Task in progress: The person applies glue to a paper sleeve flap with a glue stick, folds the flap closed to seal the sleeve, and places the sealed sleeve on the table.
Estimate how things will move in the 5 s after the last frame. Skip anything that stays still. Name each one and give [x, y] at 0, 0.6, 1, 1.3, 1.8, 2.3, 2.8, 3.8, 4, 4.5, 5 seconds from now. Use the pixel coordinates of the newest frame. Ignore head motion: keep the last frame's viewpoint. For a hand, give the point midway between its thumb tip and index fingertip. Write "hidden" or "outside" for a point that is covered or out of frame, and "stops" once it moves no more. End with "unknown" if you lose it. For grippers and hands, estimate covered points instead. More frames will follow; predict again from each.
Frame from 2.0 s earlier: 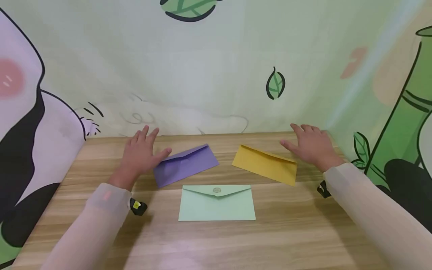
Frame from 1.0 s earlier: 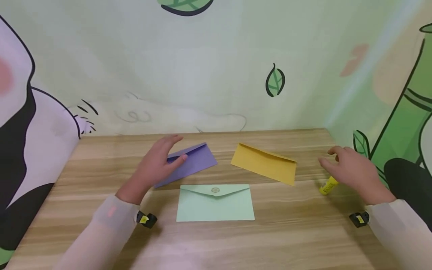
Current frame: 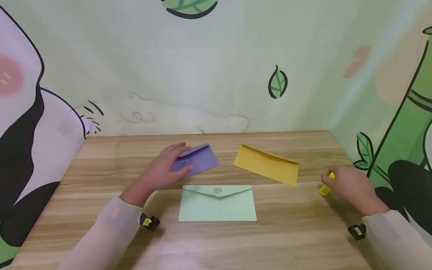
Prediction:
yellow glue stick: [327, 187] [302, 173] [281, 171] [266, 170] [243, 171] [231, 171] [227, 174] [226, 181] [227, 184] [227, 193] [229, 200]
yellow glue stick cap: [332, 176] [305, 164] [283, 162] [269, 161] [247, 164] [234, 166] [228, 170] [219, 171] [215, 175] [218, 189] [217, 197]
left hand: [191, 155] [191, 157] [193, 159] [196, 159] [209, 168] [222, 177] [221, 179] [217, 175] [216, 173] [219, 185] [212, 194]
right hand: [313, 174] [292, 166] [271, 163] [258, 163] [236, 165] [223, 166] [217, 170] [220, 181] [222, 184] [217, 191] [218, 199]

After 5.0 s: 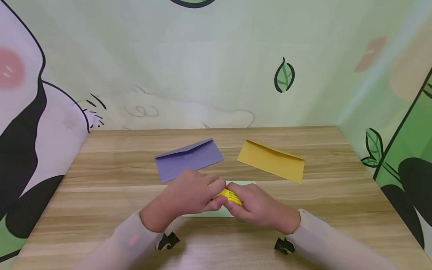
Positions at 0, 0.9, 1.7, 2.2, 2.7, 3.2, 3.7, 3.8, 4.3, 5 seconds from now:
yellow glue stick: [233, 197] [234, 194] [251, 184] [256, 180] [258, 179] [256, 184] [257, 185] [256, 185] [256, 185] [242, 179]
yellow glue stick cap: [221, 194] [215, 192] [184, 157] [176, 158] [157, 167] [142, 174] [141, 181] stops
left hand: [216, 191] [211, 184] [178, 156] [177, 157] [162, 165] [150, 172] [149, 178] [149, 179] [149, 174] [212, 181]
right hand: [221, 196] [223, 192] [244, 182] [247, 178] [248, 178] [247, 182] [246, 183] [246, 184] [245, 184] [231, 177]

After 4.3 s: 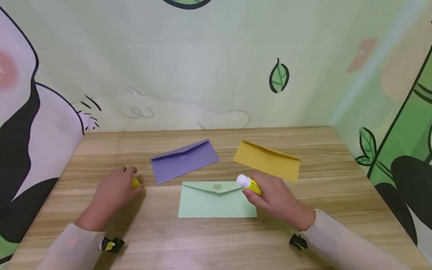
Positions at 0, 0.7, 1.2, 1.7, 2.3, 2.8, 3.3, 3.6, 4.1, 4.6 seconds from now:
yellow glue stick: [252, 185] [238, 179] [229, 187] [226, 188] [222, 187] [224, 191] [224, 195] [222, 198] [220, 191] [222, 192]
left hand: [145, 175] [208, 181] [224, 184] [217, 183] [213, 184] [215, 187] stops
right hand: [241, 184] [227, 177] [220, 188] [221, 187] [227, 188] [230, 191] [232, 194] [233, 194] [230, 192] [230, 187]

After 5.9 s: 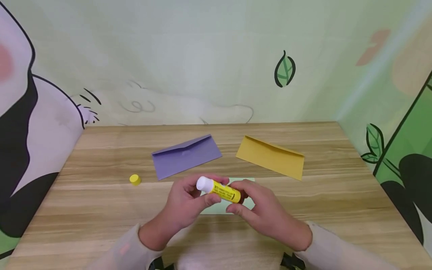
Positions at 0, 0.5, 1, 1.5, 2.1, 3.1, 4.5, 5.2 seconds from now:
yellow glue stick: [220, 191] [224, 198] [221, 192] [225, 201] [222, 196] [224, 205] [243, 179] [245, 178]
left hand: [220, 185] [223, 193] [218, 189] [223, 196] [221, 193] [225, 200] [189, 175] [190, 192]
right hand: [224, 194] [229, 202] [228, 193] [232, 206] [232, 192] [228, 205] [241, 183] [243, 182]

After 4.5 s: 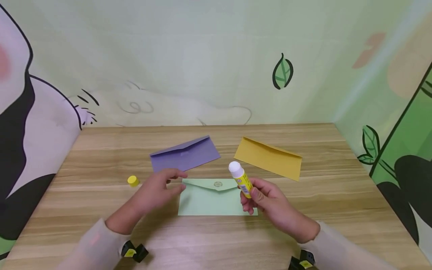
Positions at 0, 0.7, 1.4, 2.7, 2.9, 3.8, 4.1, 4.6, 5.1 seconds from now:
yellow glue stick: [242, 180] [243, 179] [242, 181] [223, 175] [212, 181] [192, 181] [191, 183] [205, 181] [226, 179]
left hand: [187, 176] [188, 193] stops
right hand: [239, 183] [241, 183] [241, 185] [222, 172] [208, 176] [187, 177] [186, 179] [199, 178] [220, 178]

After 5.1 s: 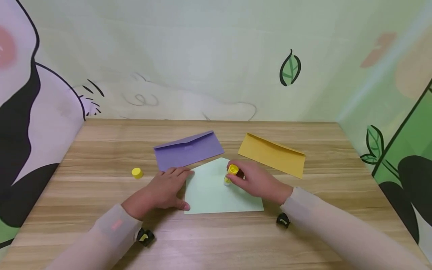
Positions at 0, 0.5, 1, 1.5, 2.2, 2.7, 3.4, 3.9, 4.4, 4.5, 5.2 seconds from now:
yellow glue stick: [231, 175] [250, 174] [252, 173] [223, 175] [202, 177] [223, 177] [257, 175] [238, 176] [209, 178] [205, 178] [227, 176]
right hand: [224, 173] [241, 171] [242, 171] [217, 173] [197, 173] [216, 174] [247, 172] [231, 173] [204, 175] [201, 175] [220, 174]

